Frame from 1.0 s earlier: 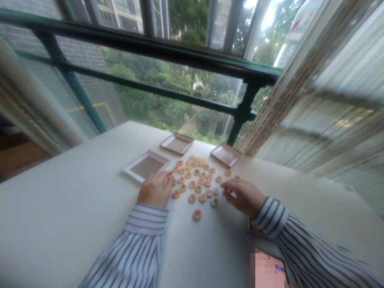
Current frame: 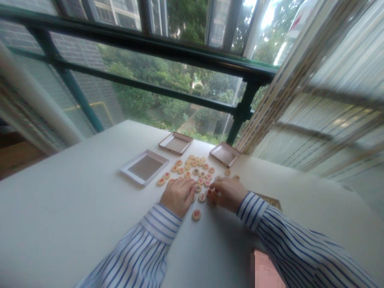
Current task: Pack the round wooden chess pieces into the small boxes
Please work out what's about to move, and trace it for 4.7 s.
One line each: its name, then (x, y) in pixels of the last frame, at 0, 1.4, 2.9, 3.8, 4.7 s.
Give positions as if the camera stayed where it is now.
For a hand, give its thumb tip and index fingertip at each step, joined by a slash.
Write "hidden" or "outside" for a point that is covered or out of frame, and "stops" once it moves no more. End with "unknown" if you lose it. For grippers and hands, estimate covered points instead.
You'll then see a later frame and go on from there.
round wooden chess piece with red character: (210, 194) (217, 189) (262, 205) (264, 198) (259, 197)
left hand: (195, 189)/(197, 184) (197, 189)/(199, 184) (257, 203)/(255, 198) (261, 196)/(259, 193) (248, 196)/(249, 194)
right hand: (210, 194)/(212, 192) (218, 191)/(218, 189) (258, 211)/(257, 202) (262, 203)/(260, 196) (258, 201)/(255, 197)

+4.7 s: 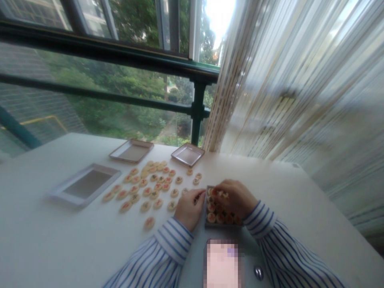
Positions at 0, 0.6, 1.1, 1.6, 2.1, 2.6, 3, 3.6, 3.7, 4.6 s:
right hand: (215, 197)/(214, 193) (214, 199)/(213, 194) (212, 199)/(212, 197) (212, 199)/(212, 197) (212, 199)/(212, 197) (216, 198)/(213, 196) (215, 199)/(214, 199) (216, 199)/(214, 199) (215, 200)/(214, 198) (228, 190)/(224, 187)

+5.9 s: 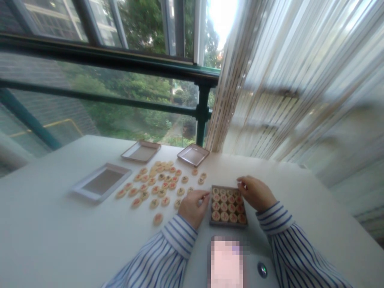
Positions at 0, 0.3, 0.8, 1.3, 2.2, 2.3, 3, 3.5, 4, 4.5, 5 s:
round wooden chess piece with red character: (172, 186) (172, 186) (172, 186) (172, 186) (173, 185) (173, 185) (179, 184) (193, 187) (211, 192) (218, 190) (217, 191)
left hand: (208, 197)/(211, 195) (199, 196)/(200, 190) (168, 186)/(169, 181) (173, 186)/(175, 181) (174, 187)/(177, 180) (173, 187)/(177, 180) (179, 188)/(181, 179) (193, 192)/(196, 179) (211, 195)/(214, 183) (217, 195)/(219, 183) (217, 196)/(219, 187)
right hand: (240, 185)/(237, 182) (234, 187)/(231, 184) (219, 188)/(217, 185) (205, 189)/(204, 186) (195, 192)/(194, 188) (196, 192)/(195, 189) (206, 191)/(202, 186) (217, 192)/(215, 191) (228, 195)/(225, 193) (225, 191)/(221, 190) (221, 193)/(216, 192)

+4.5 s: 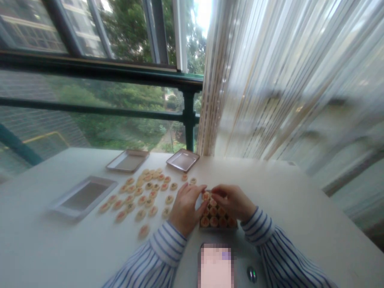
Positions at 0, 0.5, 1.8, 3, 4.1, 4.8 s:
left hand: (205, 200)/(207, 189) (205, 202)/(207, 193) (203, 201)/(204, 198) stops
right hand: (213, 196)/(210, 196) (209, 199)/(205, 197) (208, 201)/(204, 199) (208, 201)/(203, 197) (208, 200)/(204, 195) (206, 205)/(202, 195)

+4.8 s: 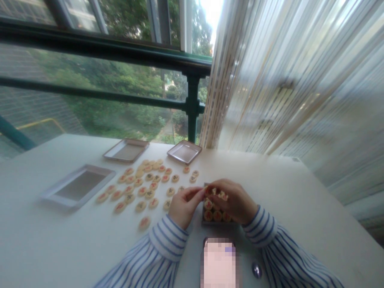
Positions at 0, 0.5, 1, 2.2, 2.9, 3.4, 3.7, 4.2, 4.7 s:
right hand: (211, 198)/(206, 188) (210, 198)/(206, 190) (214, 191)/(212, 186) stops

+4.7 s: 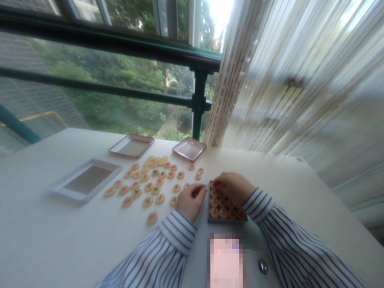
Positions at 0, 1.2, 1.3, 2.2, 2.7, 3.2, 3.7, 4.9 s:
left hand: (205, 190)/(206, 188) (211, 195)/(212, 188) (211, 195)/(212, 188) (209, 195)/(210, 190) (206, 196)/(208, 191) (196, 209)/(199, 204) (172, 220)/(175, 212) (159, 201)/(162, 197)
right hand: (217, 187)/(216, 187) (244, 198)/(237, 195) (245, 199)/(238, 194) (243, 199)/(237, 194) (247, 195)/(243, 192) (249, 196)/(244, 192) (230, 198)/(225, 194) (175, 200)/(177, 197)

